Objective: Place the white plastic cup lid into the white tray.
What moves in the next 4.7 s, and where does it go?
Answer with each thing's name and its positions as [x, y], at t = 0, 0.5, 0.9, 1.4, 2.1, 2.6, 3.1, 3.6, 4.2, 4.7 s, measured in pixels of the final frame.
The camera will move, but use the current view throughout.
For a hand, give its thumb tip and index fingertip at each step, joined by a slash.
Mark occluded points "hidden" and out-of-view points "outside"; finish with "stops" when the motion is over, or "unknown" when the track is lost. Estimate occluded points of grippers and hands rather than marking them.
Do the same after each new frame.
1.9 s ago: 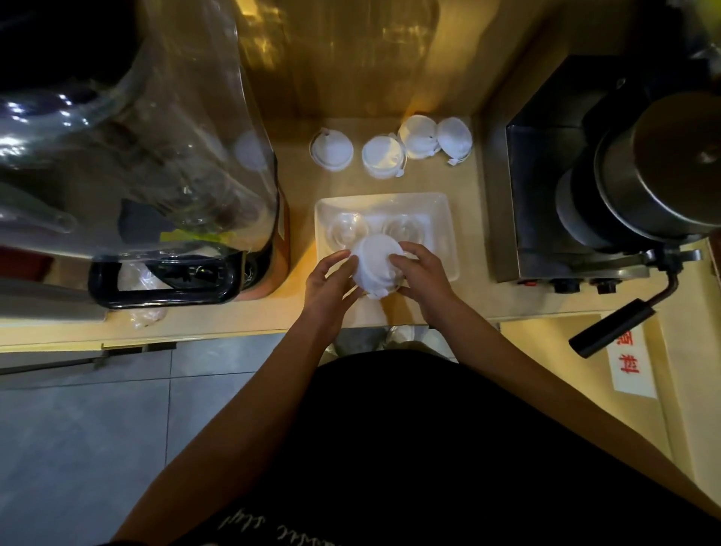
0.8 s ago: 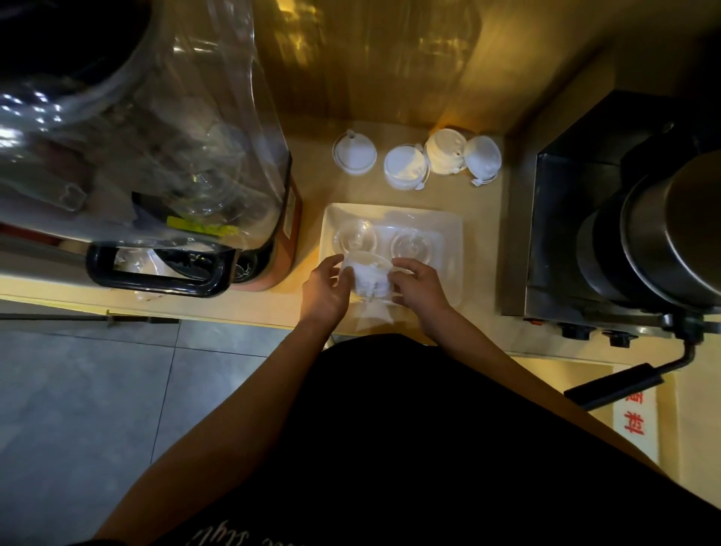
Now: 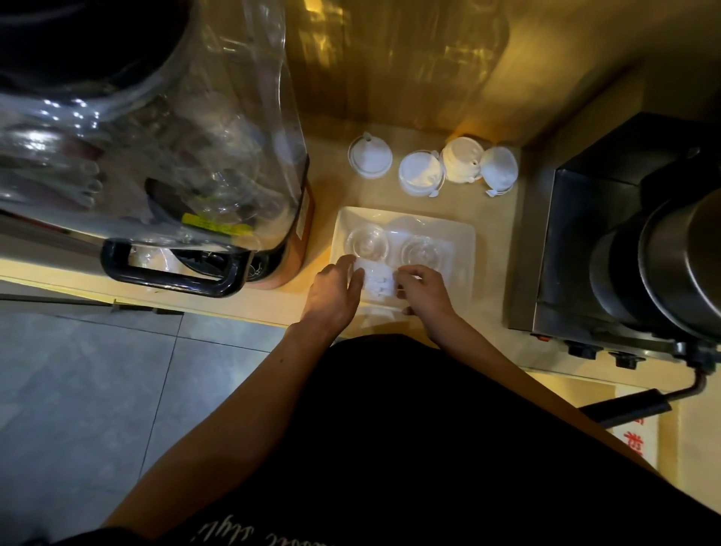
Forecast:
left hand: [361, 270]/[352, 260] [359, 272]/[350, 264] [352, 276]/[349, 274] [347, 286]/[345, 279] [345, 281]/[347, 264] [352, 280]/[353, 261] [333, 289]/[335, 246] [332, 294]/[334, 254] [333, 298]/[343, 258] [335, 294]/[348, 254]
right hand: [397, 272]/[395, 270] [394, 278]/[385, 288] [387, 283]/[379, 289] [387, 286]/[379, 291] [386, 286]/[385, 284] [391, 286]/[392, 276] [393, 286]/[388, 274] [388, 288]/[374, 280] [389, 287]/[390, 269] [402, 287]/[394, 271]

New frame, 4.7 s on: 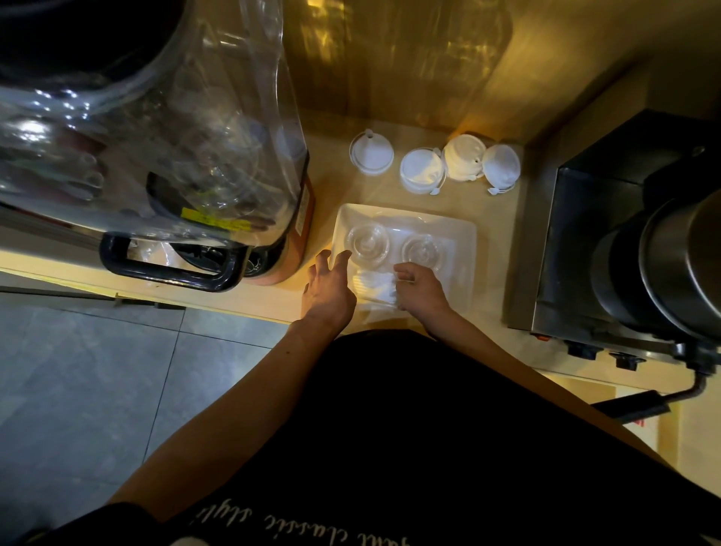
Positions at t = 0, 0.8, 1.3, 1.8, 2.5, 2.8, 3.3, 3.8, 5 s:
stack of white plastic cup lids: [375, 286] [391, 279] stops
short stack of white plastic cup lids: [372, 153] [372, 153] [372, 153] [372, 153] [372, 153] [372, 153] [375, 151] [372, 157] [366, 166]
left hand: [333, 290]/[347, 251] [340, 282]/[355, 240] [350, 280]/[361, 241] [379, 261]/[376, 239] [408, 200]/[408, 178] [395, 176]/[395, 153] [386, 168]/[381, 136] [386, 175]/[383, 141] [386, 141]/[366, 154]
right hand: [401, 285]/[393, 268] [424, 267]/[416, 261] [425, 270]/[420, 261] [425, 258]/[425, 248] [443, 188]/[452, 170] [428, 177]/[441, 150] [417, 186]/[426, 149] [419, 202]/[422, 155] [410, 196]/[427, 151]

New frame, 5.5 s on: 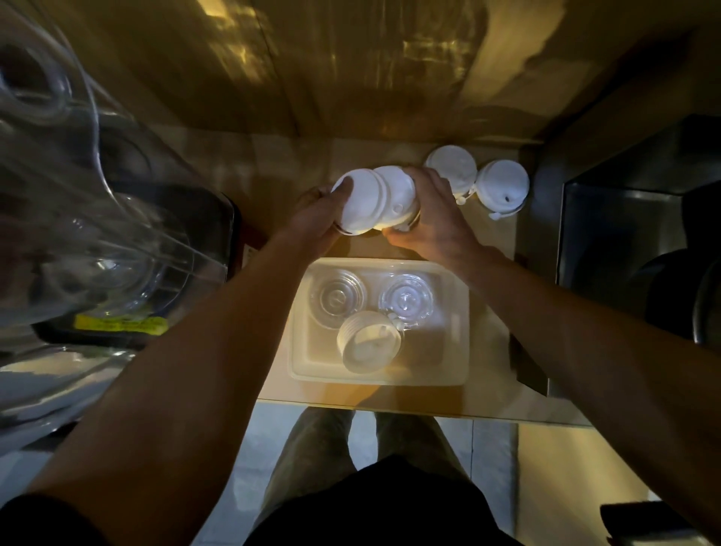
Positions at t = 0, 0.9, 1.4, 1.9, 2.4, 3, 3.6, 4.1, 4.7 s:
short stack of white plastic cup lids: [357, 202] [370, 206] [364, 229] [364, 247] [362, 258] [371, 288] [396, 340] [412, 349] [381, 338]
stack of white plastic cup lids: [393, 198] [401, 217] [395, 238] [387, 262] [378, 277] [380, 307] [400, 354] [413, 354] [384, 343]
left hand: [352, 183]/[346, 195] [362, 187]/[368, 193] [356, 207]/[364, 209] [344, 238]/[348, 231] [340, 256]/[340, 239] [361, 293]/[348, 258] [378, 335]/[373, 329] [362, 358]/[355, 328] [374, 353]/[365, 333]
right hand: [388, 234]/[400, 174] [428, 207]/[416, 197] [413, 225]/[412, 203] [409, 260]/[414, 226] [405, 266]/[405, 241] [408, 284]/[410, 264] [402, 341]/[413, 317] [414, 348]/[433, 311] [417, 320]/[406, 319]

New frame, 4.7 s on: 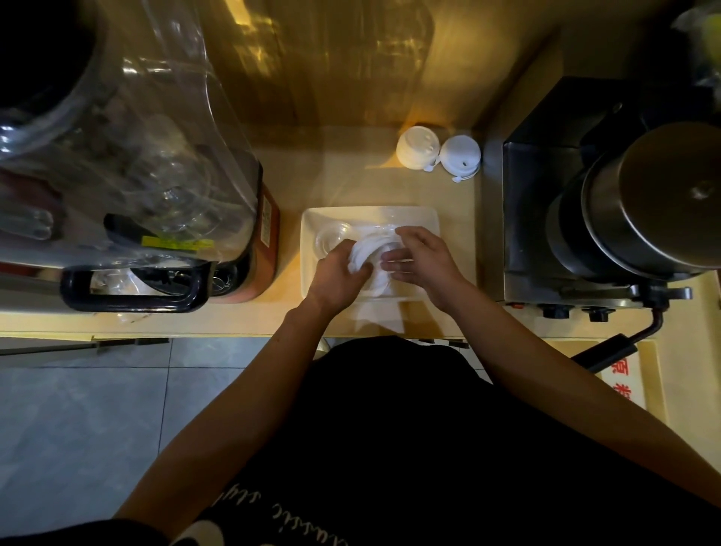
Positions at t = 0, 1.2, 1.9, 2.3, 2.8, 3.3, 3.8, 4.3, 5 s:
stack of white plastic cup lids: [376, 284] [377, 286] [377, 283] [377, 281] [373, 280] [367, 282] [360, 282] [353, 280] [338, 280]
short stack of white plastic cup lids: [375, 252] [375, 268] [375, 267] [373, 266] [371, 269] [365, 272] [359, 273] [353, 271] [337, 271]
stack of white plastic cup lids: [377, 257] [376, 273] [378, 271] [376, 272] [372, 275] [366, 278] [360, 279] [353, 277] [338, 277]
left hand: [370, 263]/[362, 254] [366, 279]/[357, 262] [387, 289]/[354, 249] [378, 274]/[360, 251] [366, 280]/[358, 256] [355, 275]/[340, 255] [318, 276]/[293, 253] [317, 271]/[303, 251] [303, 282]/[298, 255]
right hand: [401, 233]/[393, 236] [388, 269]/[391, 257] [393, 262]/[382, 259] [385, 270]/[391, 263] [385, 275]/[387, 253] [374, 278]/[379, 262] [371, 282]/[377, 266] [369, 282]/[376, 272] [353, 289]/[359, 272]

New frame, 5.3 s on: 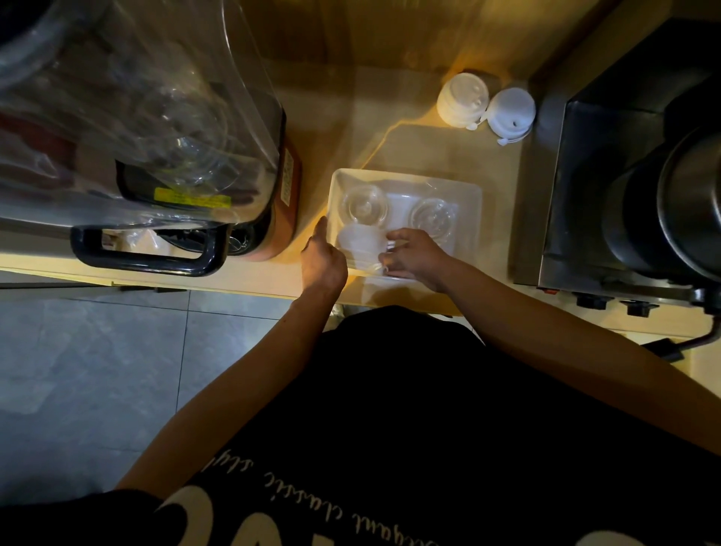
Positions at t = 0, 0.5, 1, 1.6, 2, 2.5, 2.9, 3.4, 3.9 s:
stack of white plastic cup lids: [463, 100] [463, 100] [463, 100] [463, 100] [463, 100] [463, 100] [463, 100] [466, 101] [449, 124]
stack of white plastic cup lids: [510, 114] [510, 114] [510, 114] [510, 114] [510, 114] [510, 114] [510, 107] [505, 112] [494, 131]
left hand: [325, 252]/[321, 219] [333, 246]/[327, 219] [348, 231]/[338, 204] [387, 205]/[385, 182] [424, 174]/[417, 143] [452, 124]/[450, 86] [456, 120]/[457, 80] [467, 102]/[455, 77] [457, 124]/[431, 107]
right hand: [379, 263]/[385, 241] [387, 254]/[392, 240] [390, 244]/[393, 231] [442, 202]/[442, 192] [488, 163]/[494, 145] [506, 124]/[519, 92] [496, 128]/[515, 89] [488, 133]/[509, 85] [484, 151]/[508, 101]

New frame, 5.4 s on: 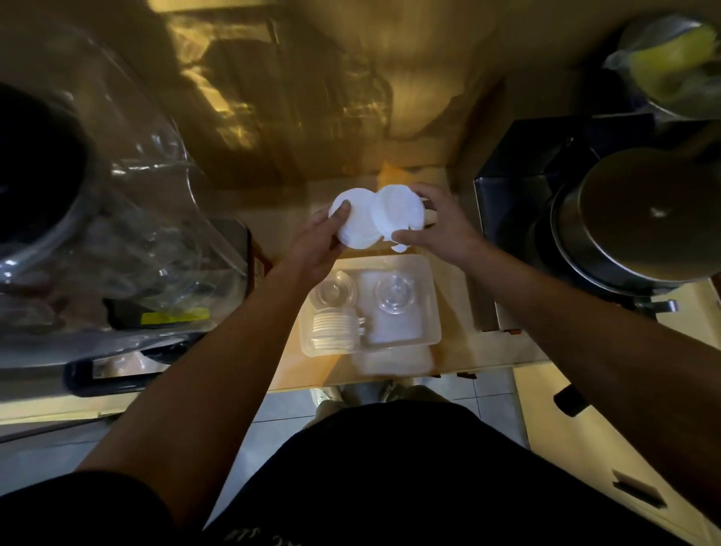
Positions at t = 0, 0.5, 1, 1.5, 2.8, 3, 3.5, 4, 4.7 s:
stack of white plastic cup lids: [356, 218] [349, 225] [353, 235] [364, 228] [395, 243] [393, 242] [388, 237] [390, 274] [402, 319]
stack of white plastic cup lids: [398, 213] [381, 218] [370, 224] [372, 216] [394, 233] [393, 231] [388, 229] [390, 269] [402, 314]
left hand: [349, 207]/[356, 209] [340, 207]/[350, 205] [337, 206]/[356, 207] [338, 201]/[352, 204] [376, 231]/[380, 223] [374, 231]/[374, 219] [371, 236]/[365, 215] [372, 283]/[368, 254] [387, 338]/[384, 311]
right hand: [391, 237]/[410, 190] [382, 247]/[394, 190] [378, 256]/[381, 193] [391, 252]/[382, 188] [415, 232]/[419, 209] [412, 232]/[416, 206] [407, 237]/[413, 201] [411, 283]/[411, 247] [421, 335]/[414, 305]

